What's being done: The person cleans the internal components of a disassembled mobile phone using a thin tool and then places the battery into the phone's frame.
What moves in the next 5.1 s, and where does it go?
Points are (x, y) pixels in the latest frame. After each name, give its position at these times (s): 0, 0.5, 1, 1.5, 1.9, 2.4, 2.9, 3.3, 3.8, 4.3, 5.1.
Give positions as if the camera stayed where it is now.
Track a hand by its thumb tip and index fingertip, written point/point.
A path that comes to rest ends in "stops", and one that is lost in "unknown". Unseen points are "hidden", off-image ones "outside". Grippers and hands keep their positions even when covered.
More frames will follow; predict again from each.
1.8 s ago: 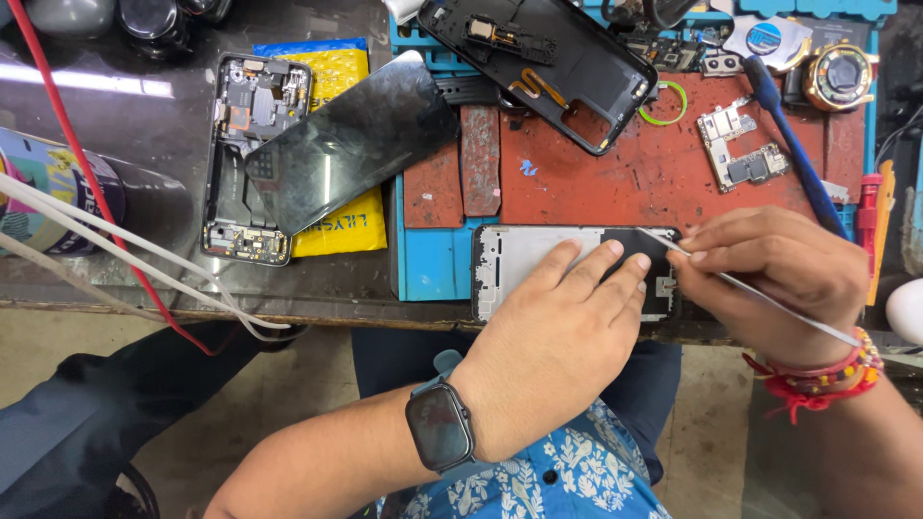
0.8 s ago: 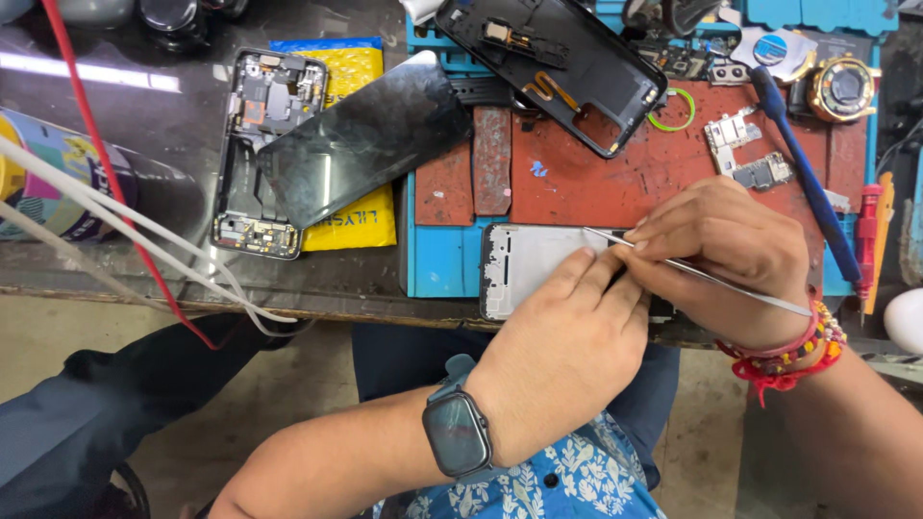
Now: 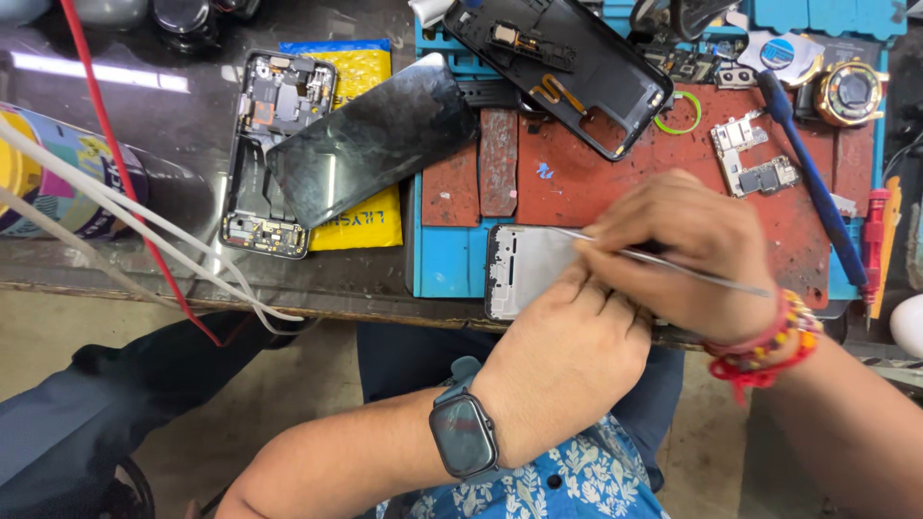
thin metal tweezers: (663, 264) (620, 255) (619, 255) (612, 238) (650, 271) (594, 240) (554, 270) (517, 293) (514, 292) (742, 200) (672, 239)
left hand: (624, 348)/(627, 318) (614, 348)/(614, 334) (616, 347)/(618, 334) (613, 345)/(615, 321) (614, 348)/(613, 327) (620, 344)/(615, 333) (620, 348)/(626, 321) (620, 353)/(618, 345) (622, 350)/(620, 343) (623, 337)/(631, 289) (623, 339)/(622, 300)
right hand: (589, 253)/(609, 244) (558, 253)/(566, 240) (554, 251)/(565, 239) (539, 238)/(550, 228) (574, 224)/(559, 218) (527, 190)/(533, 185) (525, 240)/(529, 224) (550, 239)/(526, 223) (544, 236)/(532, 223) (629, 180)/(630, 196) (603, 239)/(626, 232)

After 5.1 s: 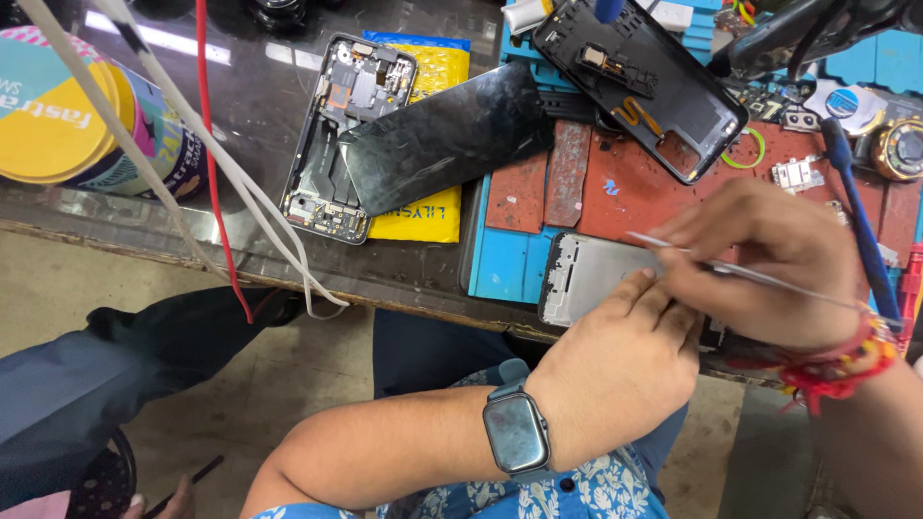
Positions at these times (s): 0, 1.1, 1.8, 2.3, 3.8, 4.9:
thin metal tweezers: (747, 272) (845, 317) (812, 309) (851, 315) (706, 294) (815, 329)
left hand: (672, 364)/(674, 324) (670, 368)/(694, 315) (672, 369)/(697, 315) (670, 371)/(696, 321) (664, 371)/(673, 330) (665, 370)/(691, 321)
right hand: (671, 262)/(699, 258) (755, 293)/(787, 294) (736, 299)/(786, 312) (749, 289)/(800, 305) (685, 267)/(691, 253) (753, 262)/(762, 244)

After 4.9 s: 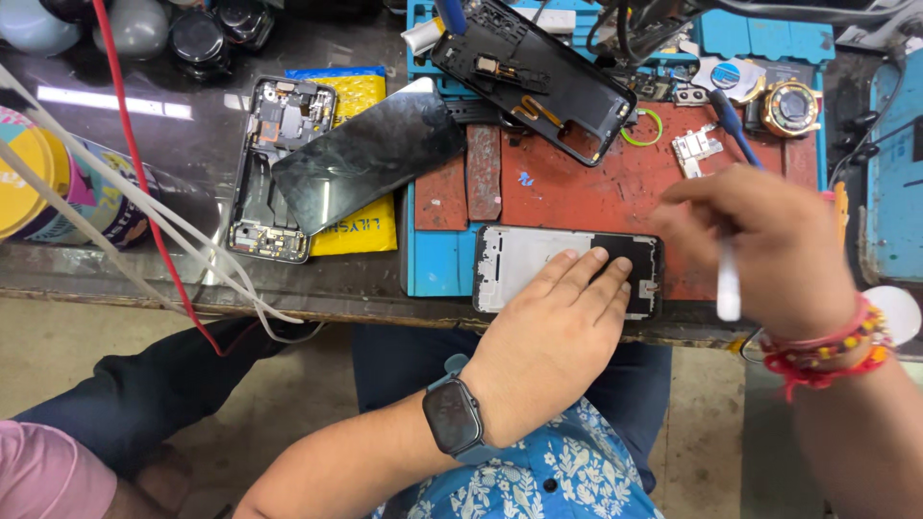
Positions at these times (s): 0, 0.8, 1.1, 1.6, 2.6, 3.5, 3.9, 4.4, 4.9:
black and silver phone frame: (568, 272) (568, 272) (568, 272) (568, 272) (604, 284) (594, 436) (599, 448) (592, 445) (590, 447)
thin metal tweezers: (727, 267) (858, 359) (757, 380) (801, 389) (783, 353) (795, 396) (778, 366) (700, 429) (691, 428)
left hand: (603, 330)/(619, 281) (567, 335)/(573, 245) (510, 325)/(488, 214) (550, 339)/(557, 241) (591, 336)/(631, 244) (628, 394)/(660, 344) (614, 401)/(646, 373) (608, 406)/(639, 376) (608, 406)/(638, 377)
right hand: (663, 217)/(667, 199) (876, 319)/(816, 285) (711, 327)/(715, 303) (784, 335)/(765, 299) (703, 310)/(689, 285) (670, 386)/(659, 366) (816, 358)/(751, 353) (654, 412)/(687, 409) (645, 406)/(679, 412)

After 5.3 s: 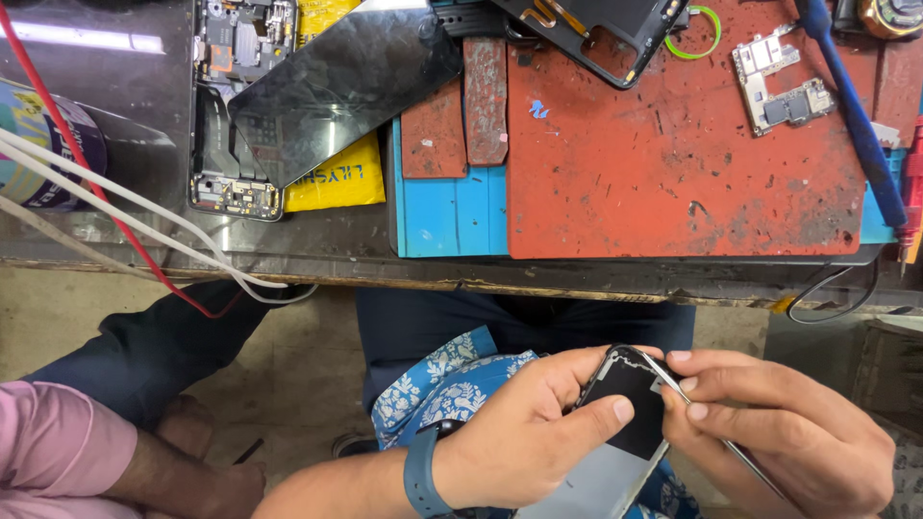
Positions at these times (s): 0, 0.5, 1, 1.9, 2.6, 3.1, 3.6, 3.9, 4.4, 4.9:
black and silver phone frame: (603, 444) (600, 440) (605, 442) (618, 451) (622, 446) (615, 447) stops
thin metal tweezers: (714, 425) (713, 429) (702, 427) (754, 445) (797, 441) (717, 440) (745, 434) (837, 412) (751, 462) (765, 457)
left hand: (627, 408)/(668, 373) (623, 405)/(659, 364) (628, 412)/(664, 384) (641, 434)/(677, 399) (640, 434)/(680, 384) (633, 430)/(670, 375) (632, 433)/(670, 378) (622, 420)/(659, 367) (609, 409)/(640, 357) (610, 412)/(647, 359)
right hand: (666, 411)/(699, 409) (656, 410)/(692, 406) (651, 412)/(672, 395) (670, 387)/(661, 355) (703, 386)/(671, 365) (660, 365)/(681, 364) (692, 365)/(702, 367) (882, 402)/(827, 400) (696, 429)/(738, 430) (698, 410)/(746, 426)

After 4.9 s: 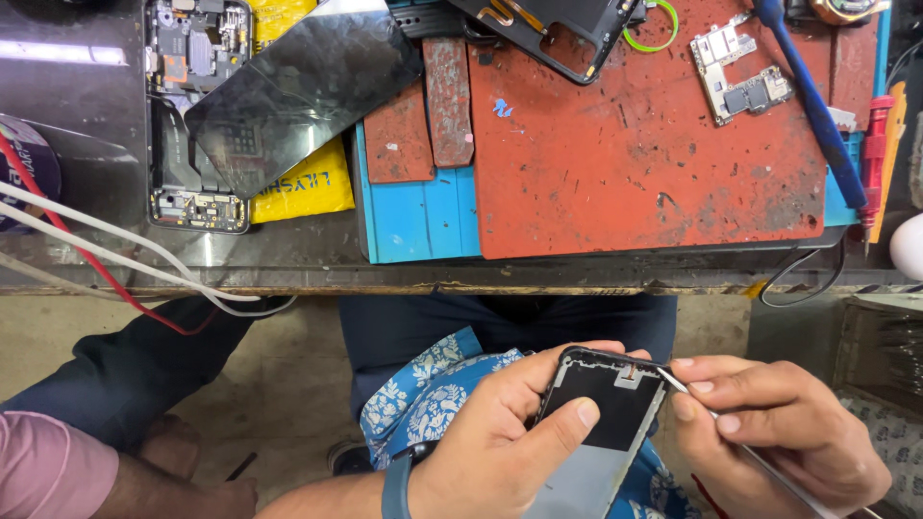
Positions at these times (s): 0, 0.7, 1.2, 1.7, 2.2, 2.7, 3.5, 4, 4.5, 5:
black and silver phone frame: (591, 444) (586, 444) (588, 443) (589, 445) (592, 447) (586, 436) (589, 436) (558, 357) (546, 322) (550, 303)
thin metal tweezers: (743, 444) (733, 446) (730, 444) (734, 447) (761, 454) (720, 437) (755, 434) (826, 389) (693, 289) (690, 293)
left hand: (589, 409)/(624, 354) (588, 410)/(619, 356) (586, 413)/(620, 358) (586, 415)/(621, 360) (588, 416)/(620, 361) (592, 425)/(623, 350) (589, 414)/(617, 343) (558, 306)/(564, 242) (551, 265)/(554, 203) (555, 266)/(556, 205)
right hand: (677, 401)/(723, 415) (688, 442)/(701, 413) (663, 410)/(701, 410) (666, 401)/(708, 416) (697, 392)/(742, 415) (645, 363)/(664, 344) (679, 351)/(679, 339) (783, 306)/(756, 285) (618, 251)/(647, 261) (611, 240)/(647, 259)

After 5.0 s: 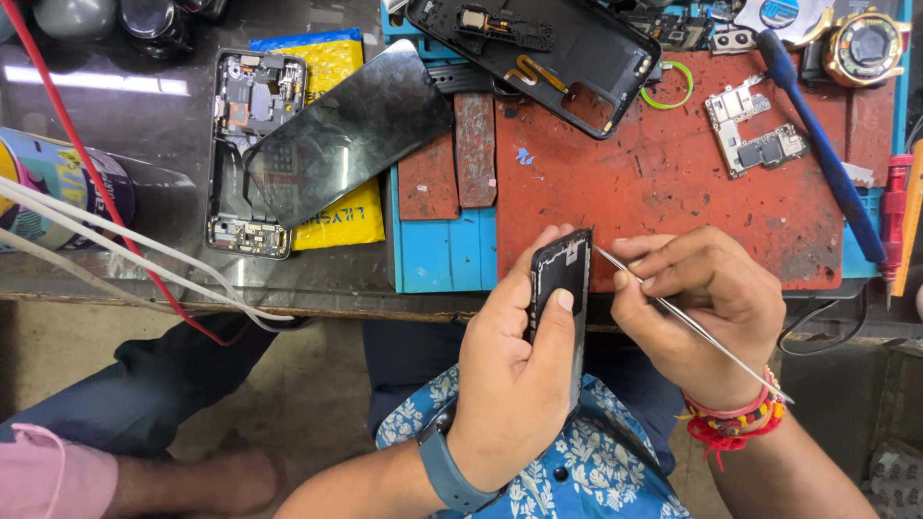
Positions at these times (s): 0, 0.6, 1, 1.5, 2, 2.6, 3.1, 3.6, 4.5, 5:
black and silver phone frame: (560, 329) (560, 326) (558, 328) (557, 328) (552, 333) (555, 317) (551, 260) (559, 241) (565, 231) (572, 235)
thin metal tweezers: (692, 324) (667, 348) (649, 326) (657, 376) (655, 457) (720, 484) (710, 387) (699, 366) (691, 361) (692, 361)
left hand: (564, 295)/(567, 239) (566, 293)/(567, 236) (563, 297)/(563, 238) (559, 293)/(557, 232) (553, 292)/(548, 230) (546, 280)/(534, 207) (530, 275)/(496, 194) (554, 284)/(518, 193) (560, 269)/(527, 174) (572, 281)/(541, 195)
right hand: (619, 272)/(652, 291) (605, 287)/(632, 301) (593, 271)/(621, 284) (598, 318)/(627, 331) (596, 398)/(620, 413) (655, 433)/(682, 454) (635, 332)/(666, 341) (620, 319)/(654, 325) stops

